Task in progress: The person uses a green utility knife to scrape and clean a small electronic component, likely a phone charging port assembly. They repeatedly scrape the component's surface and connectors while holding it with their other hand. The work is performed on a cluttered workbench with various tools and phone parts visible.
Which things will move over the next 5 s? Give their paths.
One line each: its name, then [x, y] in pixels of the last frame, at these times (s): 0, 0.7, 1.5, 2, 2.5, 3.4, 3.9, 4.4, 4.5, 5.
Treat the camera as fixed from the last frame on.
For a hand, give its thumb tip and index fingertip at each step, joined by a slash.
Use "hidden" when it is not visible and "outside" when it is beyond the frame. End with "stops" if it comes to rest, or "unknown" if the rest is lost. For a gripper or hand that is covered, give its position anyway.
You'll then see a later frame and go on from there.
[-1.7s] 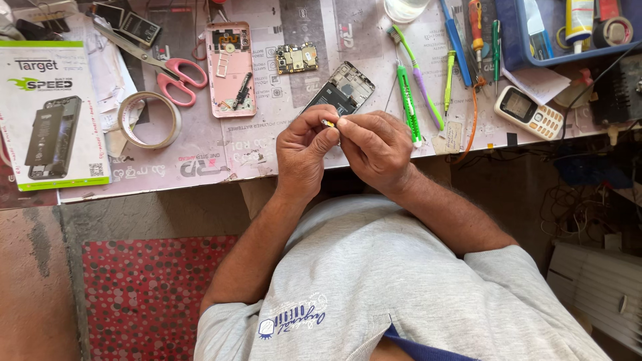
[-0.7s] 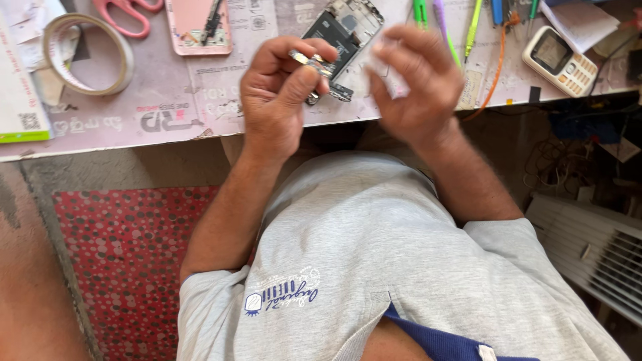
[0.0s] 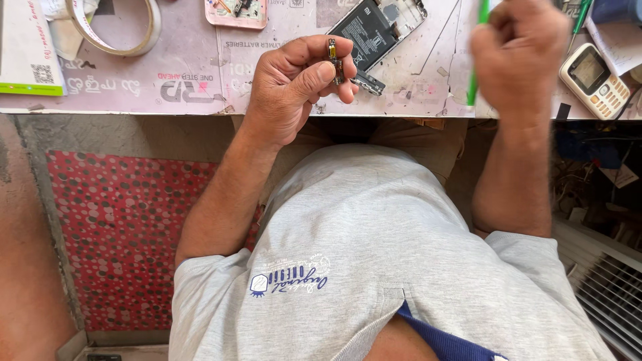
green utility knife: [478, 45] [482, 63] [433, 60] [435, 68] [433, 74] [436, 67] [435, 72] [428, 84] [430, 82] [430, 78]
small charging port circuit board: [335, 62] [340, 72] [349, 87] [348, 90] stops
left hand: [329, 67]/[345, 45] [331, 74]/[344, 45] [339, 89]/[351, 67] stops
right hand: [496, 27]/[491, 18] [431, 62]/[424, 48] [381, 89]/[384, 71] [382, 92]/[384, 77] [379, 91]/[383, 76] [384, 90]/[385, 74] [381, 92]/[385, 78] [369, 100]/[376, 91] [370, 98]/[379, 88] [371, 95]/[381, 83]

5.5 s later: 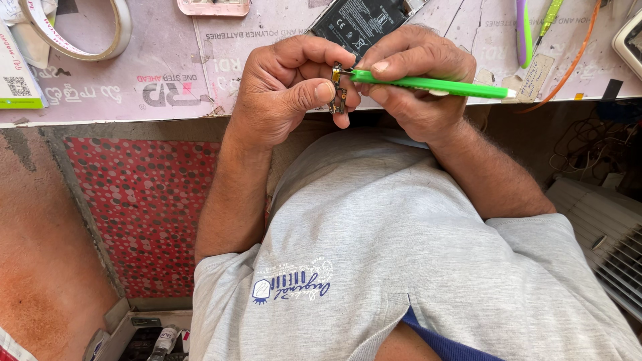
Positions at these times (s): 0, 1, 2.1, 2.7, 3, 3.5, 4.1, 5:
green utility knife: [431, 85] [436, 81] [433, 76] [434, 76] [432, 73] [433, 68] [429, 71] [435, 71]
right hand: [368, 86]/[377, 75] [378, 84]/[383, 66] [379, 81]/[383, 60] [382, 83]/[384, 61] [380, 81]/[382, 58] stops

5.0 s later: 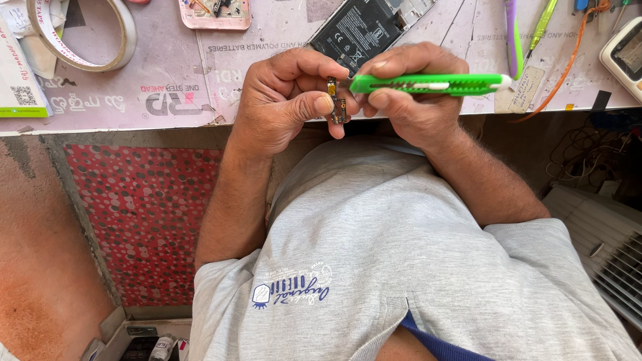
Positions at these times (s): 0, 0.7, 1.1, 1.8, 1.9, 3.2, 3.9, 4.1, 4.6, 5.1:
green utility knife: [428, 84] [428, 83] [427, 83] [425, 84] [425, 84] [422, 92] [427, 83] [426, 85] [422, 96] [420, 105]
right hand: [377, 92]/[380, 69] [379, 91]/[382, 69] [376, 91]/[380, 70] [375, 94]/[380, 73] [374, 95]/[380, 73] [366, 106]/[374, 85] [373, 95]/[379, 74] [374, 96]/[380, 75] [366, 109]/[375, 91] [362, 113]/[369, 99]

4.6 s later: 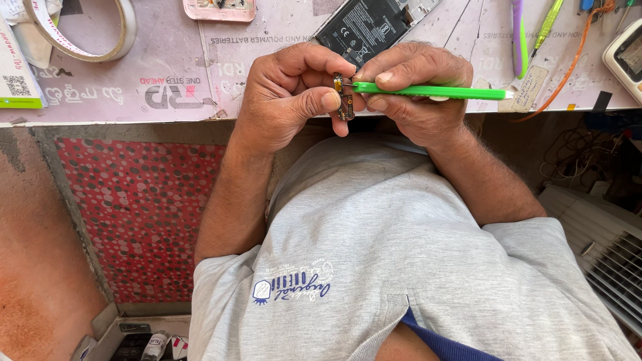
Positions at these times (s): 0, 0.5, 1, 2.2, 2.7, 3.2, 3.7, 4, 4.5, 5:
green utility knife: [430, 91] [427, 100] [432, 91] [456, 79] [440, 74] [442, 74] [432, 81] [487, 88] [522, 54] [509, 26]
small charging port circuit board: [343, 97] [341, 97] [344, 98] [345, 99] [355, 99] [357, 99] [355, 102] [354, 85] stops
left hand: [334, 95]/[346, 70] [333, 96]/[345, 70] [333, 98]/[346, 72] [335, 97]/[349, 73] [349, 99]/[353, 67] [351, 100]/[355, 75] [350, 101]/[353, 77] [346, 86]/[352, 51] [352, 86]/[359, 55] [354, 86]/[359, 51]
right hand: [372, 104]/[382, 85] [368, 108]/[376, 92] [372, 100]/[381, 84] [426, 76]/[410, 46] [360, 94]/[389, 31] [368, 77]/[388, 38] [368, 79]/[386, 42] [421, 70]/[450, 26] [515, 11]/[502, 4] [368, 102]/[397, 81]

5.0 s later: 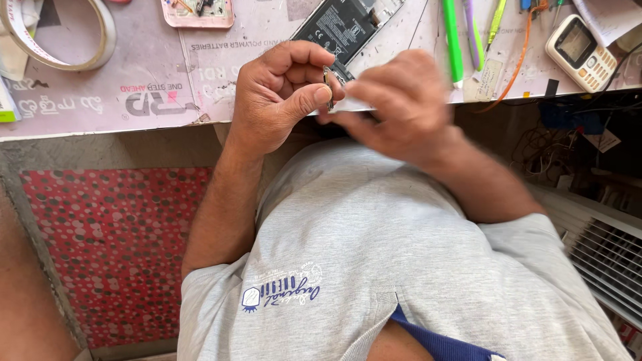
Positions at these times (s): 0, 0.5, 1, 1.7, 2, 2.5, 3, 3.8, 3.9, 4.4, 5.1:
green utility knife: [452, 32] [452, 32] [455, 7] [435, 38] [460, 97] [414, 136] [409, 137] [408, 106] [407, 101] [402, 103] [399, 111]
left hand: [324, 90]/[326, 59] [313, 87]/[314, 66] [312, 91]/[310, 77] [323, 93]/[323, 78] [318, 93]/[322, 82] [320, 98]/[322, 88] [320, 98]/[322, 88] [312, 97]/[321, 89] [311, 96]/[321, 89] [307, 86]/[313, 80] [312, 85]/[317, 81]
right hand: [339, 105]/[362, 83] [340, 92]/[362, 65] [449, 15]/outside [451, 40]/[445, 13] [425, 114]/[409, 78] [373, 129]/[372, 112] [352, 119]/[372, 105] [399, 116]/[377, 85] [393, 112]/[375, 84] [388, 118]/[366, 98] [376, 115]/[357, 97]

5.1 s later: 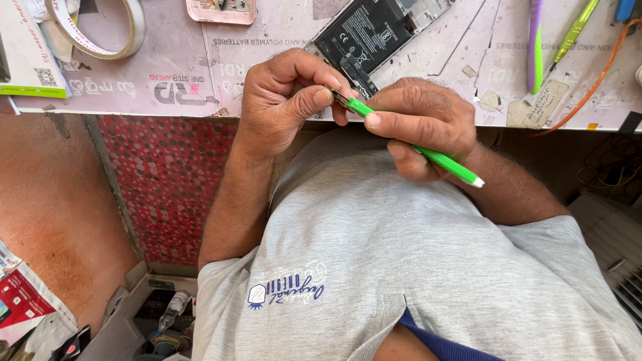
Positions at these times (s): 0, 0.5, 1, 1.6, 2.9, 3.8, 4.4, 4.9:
green utility knife: [413, 141] [420, 146] [421, 152] [417, 154] [426, 159] [452, 149] [378, 94] [373, 91]
small charging port circuit board: [340, 99] [345, 93] [345, 94] [349, 96] [353, 99] [340, 90] [340, 71] [344, 72]
left hand: [322, 94]/[331, 87] [331, 85]/[336, 79] [332, 85]/[337, 80] [335, 87]/[340, 80] [340, 87]/[344, 82] [325, 83]/[334, 73] [334, 81]/[327, 53] [334, 68]/[330, 52]
right hand: [391, 135]/[370, 115] [392, 131]/[376, 109] [396, 133]/[378, 111] [392, 134]/[376, 116] [400, 131]/[381, 119] [420, 145]/[419, 118] [335, 78]/[360, 78] [329, 77]/[357, 80]

